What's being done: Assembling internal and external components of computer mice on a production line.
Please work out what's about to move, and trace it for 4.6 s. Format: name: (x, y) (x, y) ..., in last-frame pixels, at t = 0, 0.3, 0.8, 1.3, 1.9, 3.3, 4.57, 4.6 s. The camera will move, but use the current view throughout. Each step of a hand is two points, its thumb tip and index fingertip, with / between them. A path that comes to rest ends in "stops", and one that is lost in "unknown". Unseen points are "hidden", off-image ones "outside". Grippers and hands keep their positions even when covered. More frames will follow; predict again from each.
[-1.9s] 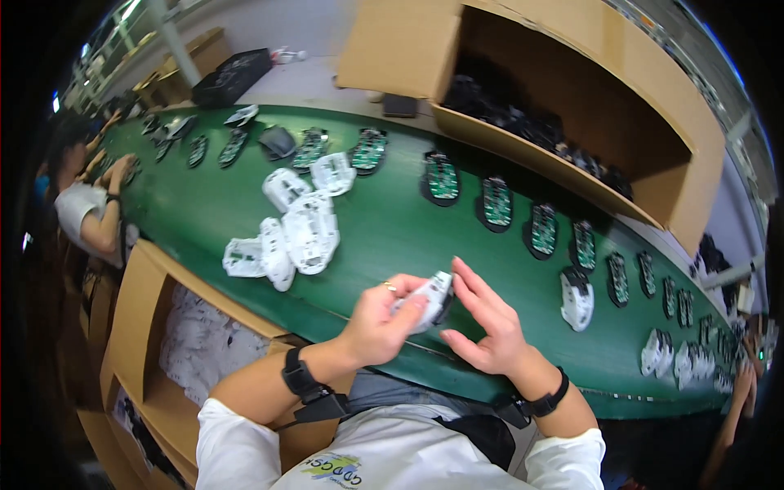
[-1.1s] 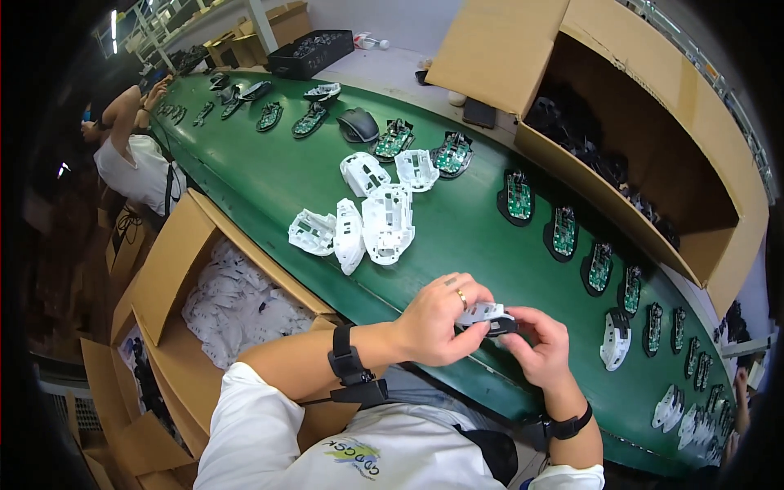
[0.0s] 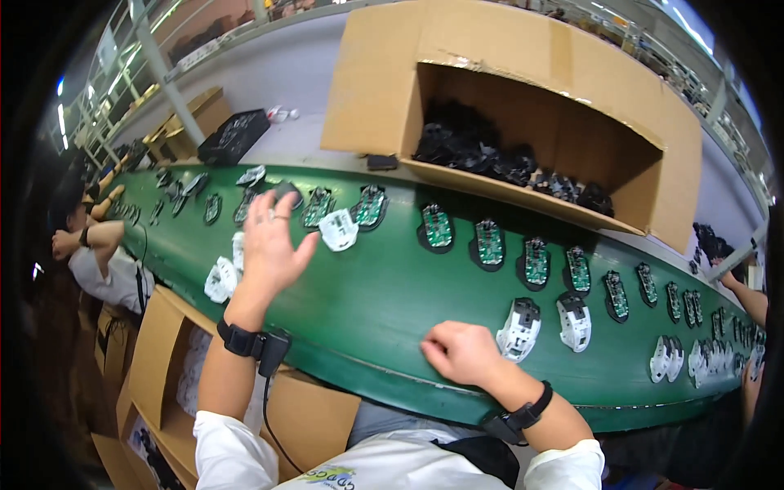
bunch of black plastic inserts: hidden hidden (445, 163) (471, 153) (498, 134) (418, 305) stops
left hand: (311, 236)/(290, 193) (475, 170)/(455, 138) (468, 183)/(458, 144) (455, 167)/(465, 154) (477, 158)/(489, 136) (273, 199)/(310, 168) (199, 478)/(182, 449) (200, 476)/(184, 447)
right hand: (430, 343)/(437, 342) (432, 335)/(436, 335) (421, 331)/(424, 333) (420, 325)/(421, 328) (420, 328)/(420, 329) outside outside outside

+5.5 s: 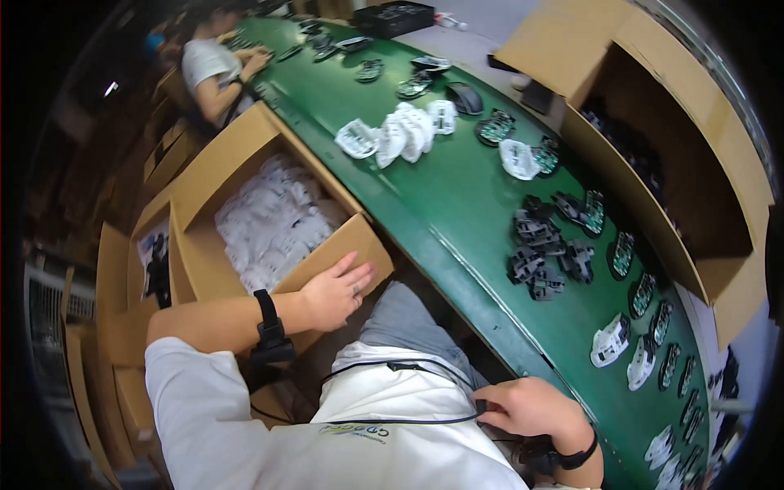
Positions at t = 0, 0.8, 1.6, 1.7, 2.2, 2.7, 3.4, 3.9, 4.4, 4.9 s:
white mouse shell: (518, 159) (519, 157) (486, 158) (515, 212) (490, 232) (515, 214) (503, 200) (505, 219) (495, 239) (489, 222)
black plastic mouse insert: hidden hidden hidden hidden (536, 185) (553, 255) (540, 227) (527, 231) (518, 251) (505, 236)
bunch of black plastic inserts: (545, 249) (540, 248) (469, 171) stops
left hand: (353, 307)/(360, 288) (506, 193)/(537, 175) (482, 168)/(500, 143) (491, 218)/(513, 196) (473, 246)/(489, 234) (504, 223)/(512, 204) (506, 222)/(510, 197) (517, 239)/(514, 212) (491, 265)/(510, 224) (482, 234)/(501, 209)
right hand: (484, 419)/(477, 396) (538, 277)/(574, 243) (527, 192)/(553, 178) (521, 210)/(537, 196) (511, 185)/(518, 167) (524, 266)/(538, 241) (513, 248)/(553, 209) (508, 248)/(540, 212) (486, 265)/(504, 234) (490, 242)/(509, 215)

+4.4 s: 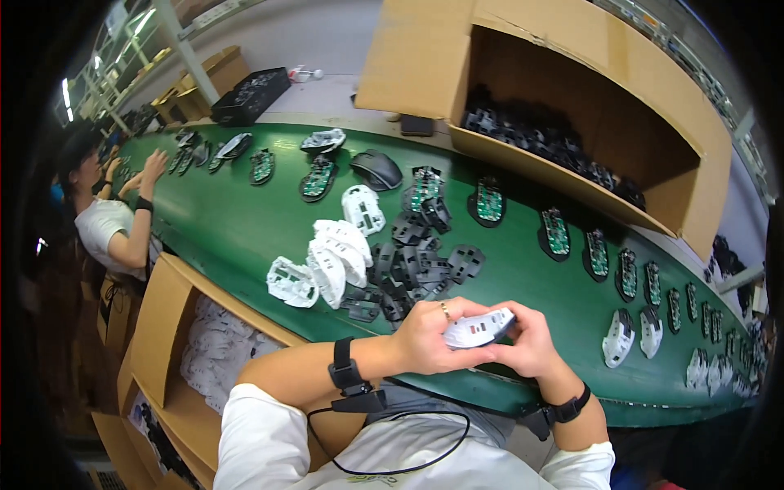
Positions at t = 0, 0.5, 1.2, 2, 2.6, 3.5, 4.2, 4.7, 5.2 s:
white mouse shell: (478, 328) (467, 318) (538, 314) (551, 314) stops
black plastic mouse insert: (505, 328) (489, 324) (538, 286) (553, 289) stops
white mouse shell: (363, 208) (363, 208) (363, 208) (348, 211) (343, 179) (419, 303) (407, 314) (390, 302) (524, 288)
black plastic mouse insert: hidden hidden hidden hidden (475, 272) (442, 298) (432, 317) (421, 309) (529, 265)
white mouse shell: (326, 272) (326, 272) (326, 272) (326, 272) (326, 272) (326, 272) (326, 272) (326, 272) (346, 258)
left hand: (487, 358)/(487, 310) (464, 332)/(474, 305) (413, 265)/(417, 227) (324, 213)/(357, 196) (325, 183)/(317, 174) (443, 337)/(428, 287) (418, 319)/(423, 300) (409, 309)/(396, 285) (330, 285)/(351, 243)
right hand: (479, 354)/(481, 311) (473, 331)/(482, 300) (554, 275)/(550, 266) (447, 294)/(453, 270) (448, 287)/(467, 253) (435, 329)/(450, 276) (411, 338)/(429, 288) (435, 316)/(433, 297) (442, 310)/(438, 292)

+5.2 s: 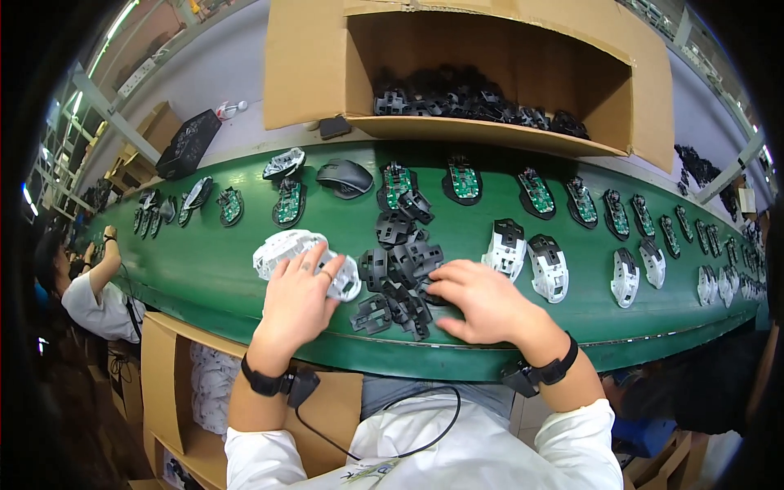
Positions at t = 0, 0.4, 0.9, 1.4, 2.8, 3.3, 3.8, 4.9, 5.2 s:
white mouse shell: (337, 274) (341, 252) (316, 252) (331, 264) (359, 296) (334, 304) (468, 269) (477, 264) (477, 264)
black plastic mouse insert: (436, 292) (455, 261) (435, 272) (398, 265) (384, 300) (350, 312) (465, 237) (472, 237) (472, 237)
white mouse shell: (287, 312) (287, 312) (287, 312) (287, 312) (287, 312) (297, 316) (305, 320) (252, 242) (224, 245)
bunch of black plastic inserts: (398, 276) (398, 276) (398, 276) (398, 276) (398, 276) (398, 276) (398, 276) (313, 280) (276, 296)
left hand: (329, 306)/(338, 258) (335, 276)/(342, 231) (317, 272)/(320, 233) (332, 280)/(321, 250) (368, 318)/(354, 275) (323, 296)/(318, 296) (321, 343)/(324, 282) (265, 249)/(254, 221) (239, 246)/(211, 215)
right hand: (446, 300)/(437, 283) (448, 267)/(451, 244) (431, 304)/(437, 256) (395, 297)/(412, 232) (366, 323)/(375, 278) (364, 323)/(362, 307) (483, 220)/(482, 223) (304, 321)/(300, 274) (275, 272)/(267, 240)

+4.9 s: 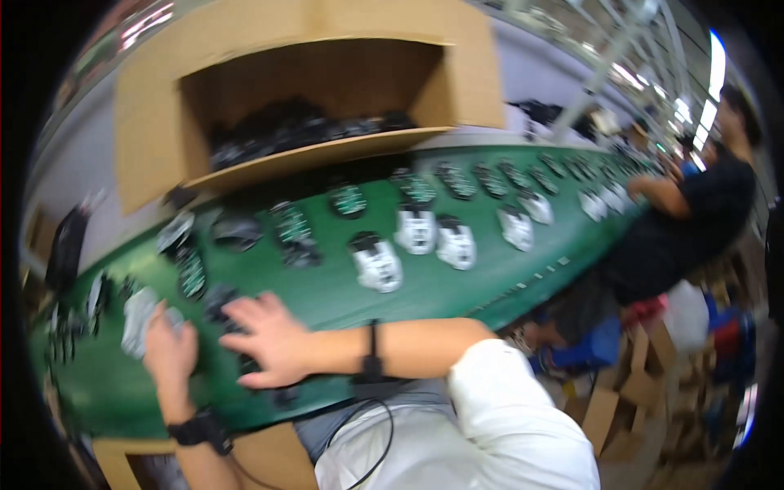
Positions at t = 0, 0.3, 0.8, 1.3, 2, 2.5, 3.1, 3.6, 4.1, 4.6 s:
white mouse shell: (172, 321) (154, 328) (273, 338) (262, 337) (271, 345) (262, 337) (268, 338) (345, 295) stops
black plastic mouse insert: (300, 252) (300, 252) (303, 261) (305, 323) (285, 327) (279, 335) (281, 327) (346, 271) stops
bunch of black plastic inserts: (243, 337) (216, 365) (202, 340) stops
left hand: (186, 324)/(165, 299) (166, 326)/(131, 301) (290, 349)/(275, 315) (277, 352)/(244, 312) (293, 355)/(262, 321) (268, 348)/(249, 319) (249, 347)/(228, 318) (156, 329)/(131, 315) (149, 321)/(131, 319) (142, 316)/(136, 327)
right hand: (251, 379)/(228, 336) (205, 342)/(188, 313) (303, 268)/(302, 242) (318, 343)/(291, 304) (297, 351)/(280, 306) (288, 348)/(280, 317) (296, 317)/(289, 310) (289, 359)/(265, 338) (253, 322)/(216, 308) (246, 340)/(248, 302)

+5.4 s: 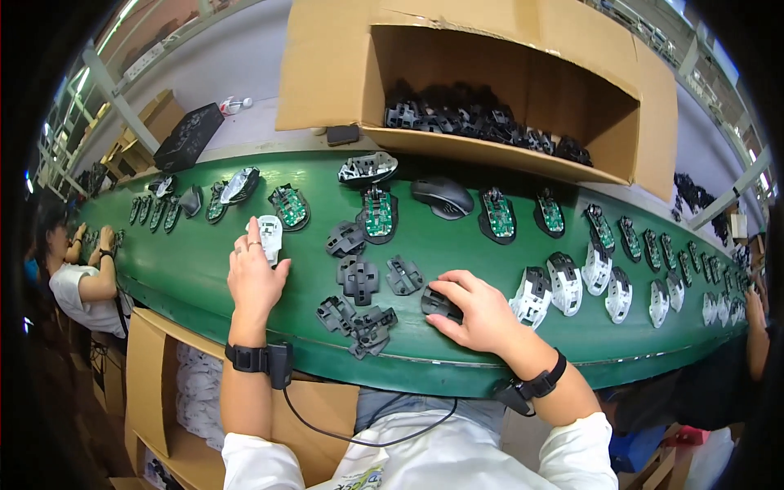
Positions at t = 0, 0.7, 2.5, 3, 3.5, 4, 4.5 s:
white mouse shell: (267, 239) (261, 242) (359, 285) (355, 320) (377, 320) (367, 308) (333, 302)
black plastic mouse insert: (441, 304) (434, 293) (413, 296) (393, 306) (420, 307) (422, 304) (387, 306)
left hand: (283, 260)/(247, 220) (261, 267)/(227, 252) (355, 297)/(349, 266) (399, 335)/(382, 293) (408, 325)/(395, 297) (401, 309)/(375, 308) (364, 322)/(361, 278)
right hand: (430, 319)/(434, 285) (421, 317)/(425, 283) (400, 333)/(413, 268) (388, 333)/(392, 280) (403, 329)/(401, 284) (435, 309)/(433, 293) (395, 311)/(389, 287)

